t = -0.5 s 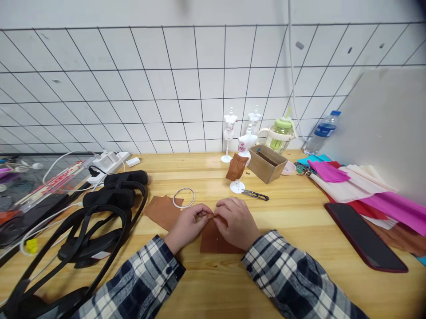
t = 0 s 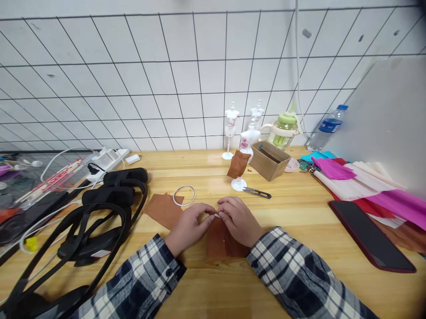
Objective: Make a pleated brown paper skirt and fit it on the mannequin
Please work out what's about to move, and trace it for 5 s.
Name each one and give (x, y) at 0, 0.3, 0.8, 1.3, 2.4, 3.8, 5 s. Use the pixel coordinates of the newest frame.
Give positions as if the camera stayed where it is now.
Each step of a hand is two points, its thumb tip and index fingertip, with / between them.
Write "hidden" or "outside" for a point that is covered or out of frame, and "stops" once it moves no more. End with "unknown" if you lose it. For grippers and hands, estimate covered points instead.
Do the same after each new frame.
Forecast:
brown paper sheet with folded edge: (222, 241) (222, 240) (226, 241) (230, 241) (244, 211) (228, 246) (230, 243)

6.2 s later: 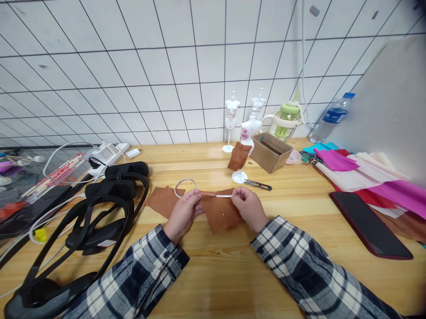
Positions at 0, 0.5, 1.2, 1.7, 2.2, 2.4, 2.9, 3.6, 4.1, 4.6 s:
brown paper sheet with folded edge: (222, 212) (225, 211) (229, 215) (224, 225) (221, 224) (221, 228) (224, 234) (228, 243) (229, 240) (222, 236)
white tape backing strip: (225, 196) (272, 151) hidden hidden hidden hidden hidden hidden hidden hidden
left hand: (205, 194)/(202, 197) (207, 196)/(206, 200) (209, 199)/(210, 202) (206, 201)/(212, 200) (203, 196)/(208, 195) (205, 198)/(209, 195) (191, 192)/(201, 184) (215, 226)/(215, 220) (211, 216)/(208, 220) (215, 218)/(211, 222)
right hand: (233, 197)/(234, 200) (277, 157)/(277, 157) (281, 162)/(282, 152) (223, 203)/(222, 208) (223, 202)/(223, 208) (219, 204)/(217, 208) (221, 210)/(221, 216) (222, 220)/(222, 224) (222, 219)/(223, 221) (223, 219)/(225, 220)

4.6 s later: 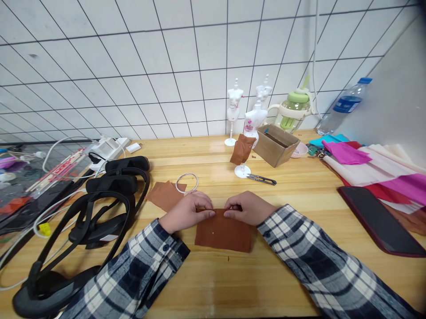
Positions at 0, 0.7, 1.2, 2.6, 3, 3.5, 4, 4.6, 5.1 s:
brown paper sheet with folded edge: (224, 231) (221, 215) (226, 207) (210, 220) (208, 213) stops
black thread snips: (262, 179) (262, 179) (262, 179) (262, 188) (256, 187) (241, 197) (237, 198) stops
left hand: (217, 213)/(213, 217) (207, 201)/(205, 207) (207, 200)/(204, 206) (213, 205)/(215, 200) (212, 197)/(213, 193) stops
right hand: (225, 214)/(227, 215) (233, 200)/(239, 205) (237, 186)/(238, 189) (271, 188)/(265, 184) (248, 186)/(248, 190) (239, 190)/(244, 206) (237, 192)/(243, 207) stops

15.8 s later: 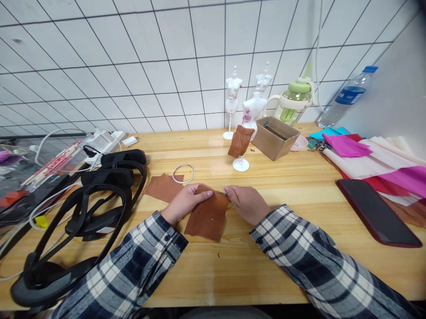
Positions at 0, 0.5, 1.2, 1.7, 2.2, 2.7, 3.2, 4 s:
right hand: (225, 188)/(229, 200) (228, 184)/(231, 198) (222, 196)/(224, 199) (224, 190)/(225, 190) (219, 195)/(223, 195) stops

